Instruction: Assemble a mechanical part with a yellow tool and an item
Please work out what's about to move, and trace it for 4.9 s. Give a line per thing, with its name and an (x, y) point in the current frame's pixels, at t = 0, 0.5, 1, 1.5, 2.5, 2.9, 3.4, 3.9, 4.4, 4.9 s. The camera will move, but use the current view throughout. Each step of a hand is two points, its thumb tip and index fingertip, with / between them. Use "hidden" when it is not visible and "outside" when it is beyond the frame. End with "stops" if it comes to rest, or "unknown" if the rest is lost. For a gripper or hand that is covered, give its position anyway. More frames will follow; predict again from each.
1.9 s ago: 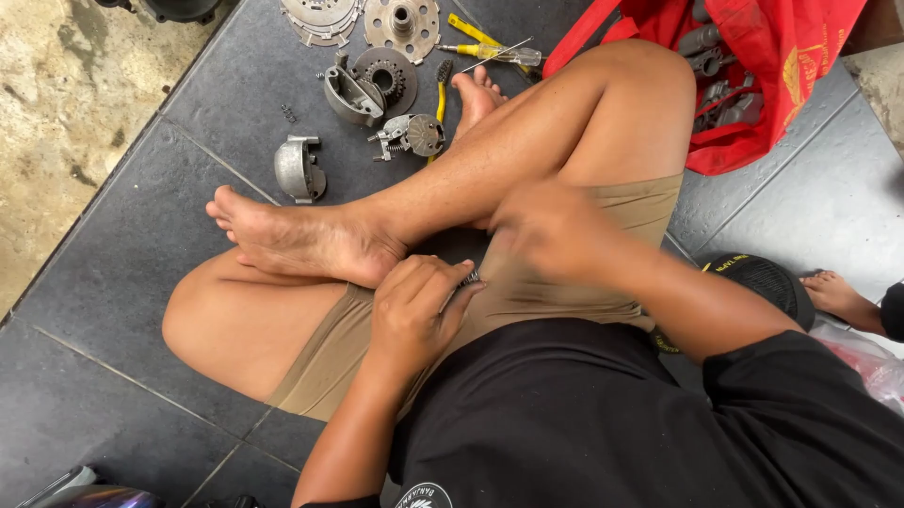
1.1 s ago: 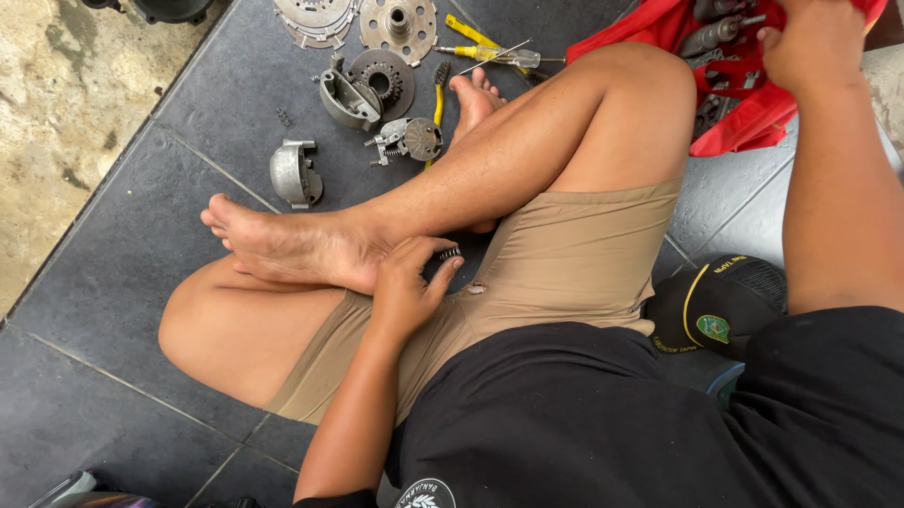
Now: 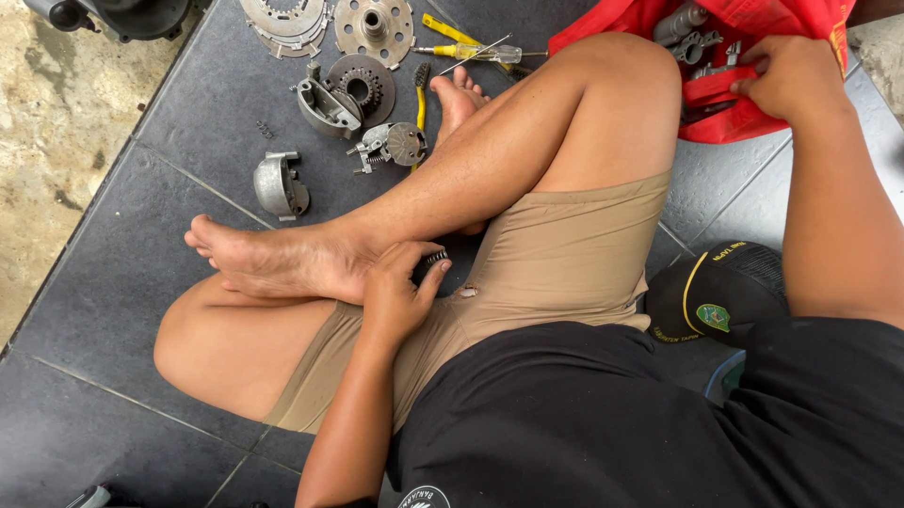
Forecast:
dark coil spring: (435, 258) (437, 257) (435, 258) (435, 258) (442, 244) (442, 217) (408, 199) (409, 187) (394, 160) (384, 141)
red fabric bag: (734, 63) (755, 69) (750, 56) (740, 48) stops
grey carburetor body: (713, 68) (713, 68) (703, 86) (697, 100) (836, 178) (342, 448) (270, 401) (318, 323) (458, 12) outside
left hand: (444, 261)/(441, 251) (446, 261)/(442, 251) (444, 261)/(440, 250) (447, 259)/(442, 250) (442, 245)/(452, 243) (431, 228)/(460, 216) (396, 207)/(429, 206) (398, 199)/(428, 196) (367, 147)/(396, 149) (393, 136)/(400, 141)
right hand: (735, 86)/(748, 58) (747, 128)/(754, 141) (685, 117)/(699, 95) (654, 142)/(663, 143) (734, 176)/(793, 142) (528, 287)/(580, 247) (494, 290)/(540, 220) (497, 246)/(528, 174) outside outside

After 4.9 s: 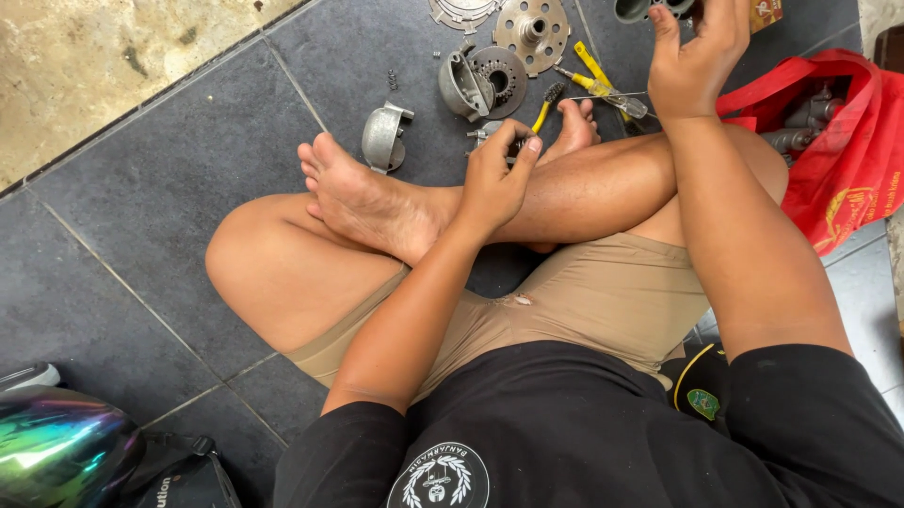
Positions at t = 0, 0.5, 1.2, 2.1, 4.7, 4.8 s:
dark coil spring: (520, 143) (519, 143) (518, 148) (530, 162) (544, 178) (545, 176)
red fabric bag: (840, 155) (840, 155) (840, 155) (840, 192) hidden outside
grey carburetor body: (650, 8) outside (615, 8) (687, 6) stops
left hand: (534, 141)/(532, 148) (530, 149)/(529, 140) (526, 153)/(525, 145) (539, 168)/(538, 164) (559, 172)/(563, 164) (561, 173)/(565, 162)
right hand: outside/(685, 1) outside (623, 3)/outside outside unknown

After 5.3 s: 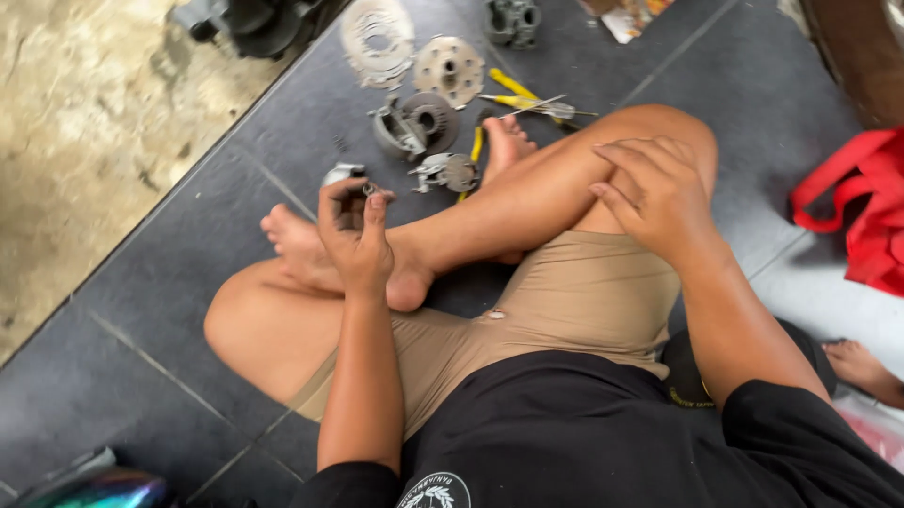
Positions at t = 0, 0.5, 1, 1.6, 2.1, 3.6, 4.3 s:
dark coil spring: (364, 189) (355, 186) (352, 185) hidden hidden (398, 270) (397, 274)
yellow and clear screwdriver: (537, 106) (537, 106) (474, 107) (549, 47) (556, 22) (418, 270) (440, 271)
thin metal rod: (534, 107) (534, 107) (530, 93) (524, 76) (440, 105) stops
left hand: (376, 191)/(367, 182) (367, 184)/(359, 178) (362, 188)/(357, 179) (392, 189)/(381, 185) (332, 162)/(318, 162) (394, 273)/(401, 257) (385, 278)/(401, 270)
right hand: (589, 186)/(591, 147) (458, 222)/(458, 212) (495, 110)/(497, 100) (560, 39)/(568, 33) outside (468, 246)/(448, 234) (467, 233)/(442, 236)

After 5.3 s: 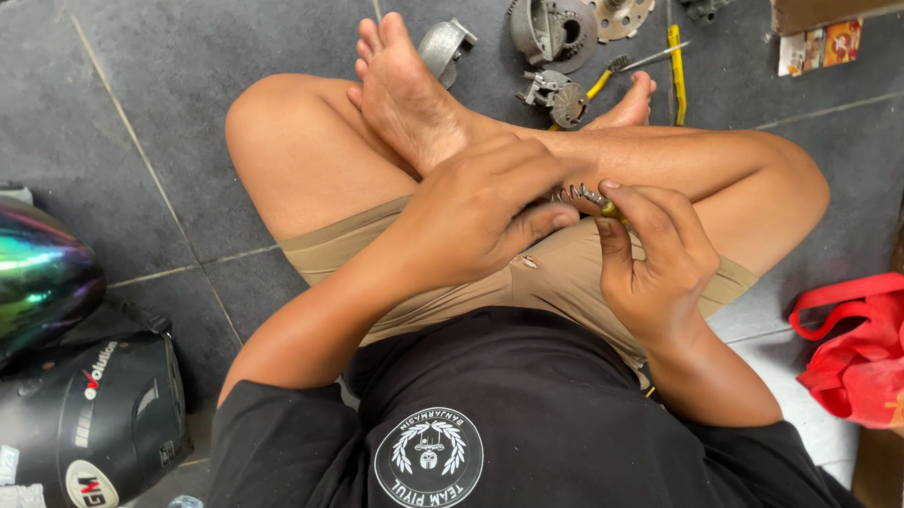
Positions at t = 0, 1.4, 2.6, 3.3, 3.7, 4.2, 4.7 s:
dark coil spring: (549, 196) hidden (571, 237) (556, 223) (550, 229) (549, 237) (547, 237)
yellow and clear screwdriver: (607, 207) (651, 223) (618, 250) (597, 241) (576, 247) (576, 253) (566, 247)
small thin spring: (575, 193) (659, 212) hidden hidden hidden hidden hidden
left hand: (575, 219)/(583, 165) (630, 235)/(634, 192) (593, 250)/(598, 231) (571, 236)/(573, 219) (553, 242)/(547, 235) (553, 246)/(535, 243) (554, 249)/(535, 240)
right hand: (613, 209)/(610, 187) (653, 228)/(662, 201) (633, 243)/(628, 224) (598, 243)/(603, 223) (582, 256)/(566, 239) (579, 260)/(576, 233) (578, 253)/(568, 234)

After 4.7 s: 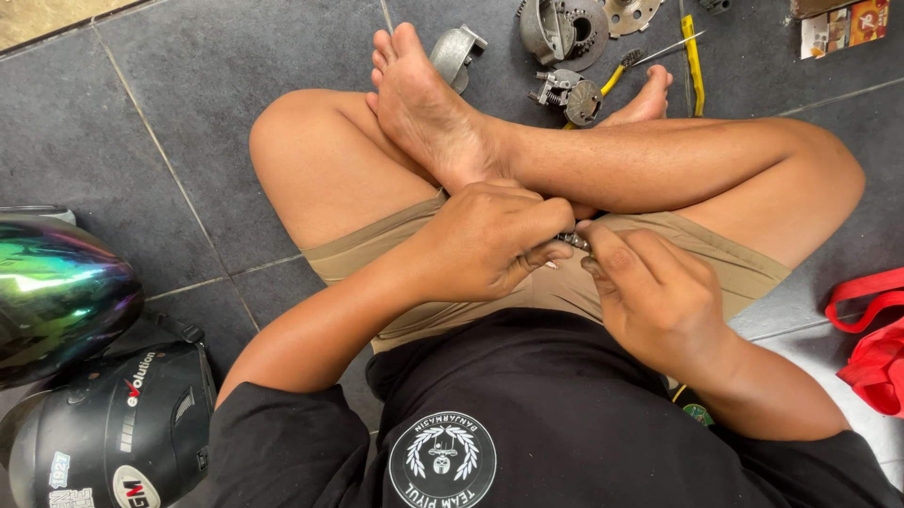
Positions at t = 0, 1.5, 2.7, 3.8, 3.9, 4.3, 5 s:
dark coil spring: (565, 237) (559, 223) (557, 250) (555, 257) (552, 252) (543, 247) (539, 262)
yellow and clear screwdriver: (585, 247) (654, 255) (605, 257) (595, 263) (596, 259) (583, 257) (625, 279)
left hand: (573, 249)/(553, 240) (560, 230)/(568, 226) (550, 261)/(572, 247) (552, 271)/(576, 252) (550, 270)/(575, 252) (534, 267)/(556, 257) (529, 273)/(552, 263)
right hand: (598, 252)/(586, 233) (629, 218)/(603, 213) (603, 259)/(586, 223) (596, 266)/(581, 257) (596, 261)/(584, 245) (586, 256)/(576, 242) (619, 283)/(607, 272)

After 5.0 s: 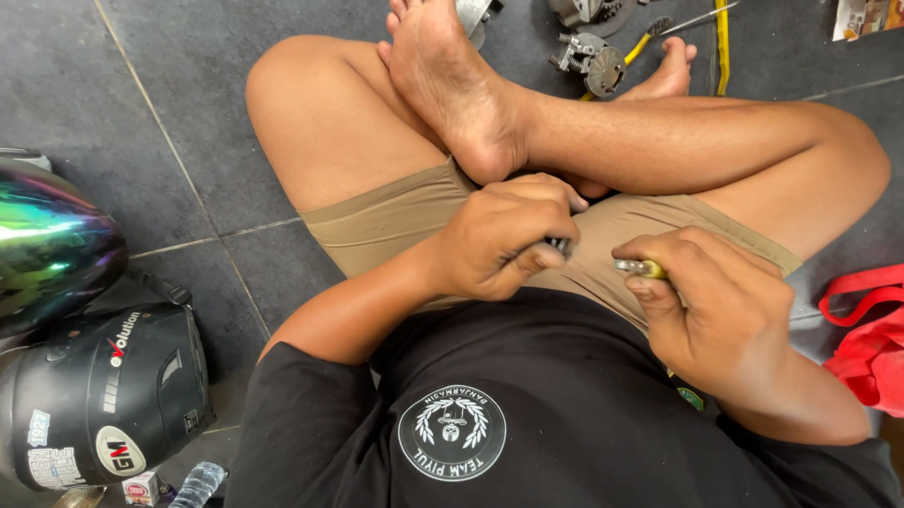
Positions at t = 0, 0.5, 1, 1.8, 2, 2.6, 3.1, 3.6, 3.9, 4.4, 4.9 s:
dark coil spring: (558, 246) (573, 250) (565, 251) (577, 254) (572, 250) (563, 244) (567, 250) (571, 247) (559, 247) (567, 225) (553, 214)
yellow and clear screwdriver: (644, 268) (622, 260) (660, 253) (615, 259) (607, 258) (606, 250) (593, 257) (598, 244) (595, 242) (593, 227) (600, 220)
left hand: (549, 258)/(569, 247) (565, 266)/(582, 251) (555, 271)/(570, 261) (576, 274)/(587, 255) (572, 268)/(579, 254) (568, 260)/(560, 251) (578, 266)/(577, 255) (586, 266)/(588, 254) (564, 257)/(525, 246) (568, 247)/(566, 234) (564, 231)/(567, 232)
right hand: (639, 272)/(623, 259) (618, 255)/(609, 232) (652, 258)/(633, 246) (609, 266)/(596, 251) (602, 263)/(587, 257) (607, 249)/(590, 238) (594, 250)/(580, 274) (585, 257)/(576, 227) (611, 214)/(601, 225) (587, 235)/(570, 229) (595, 223)/(587, 211)

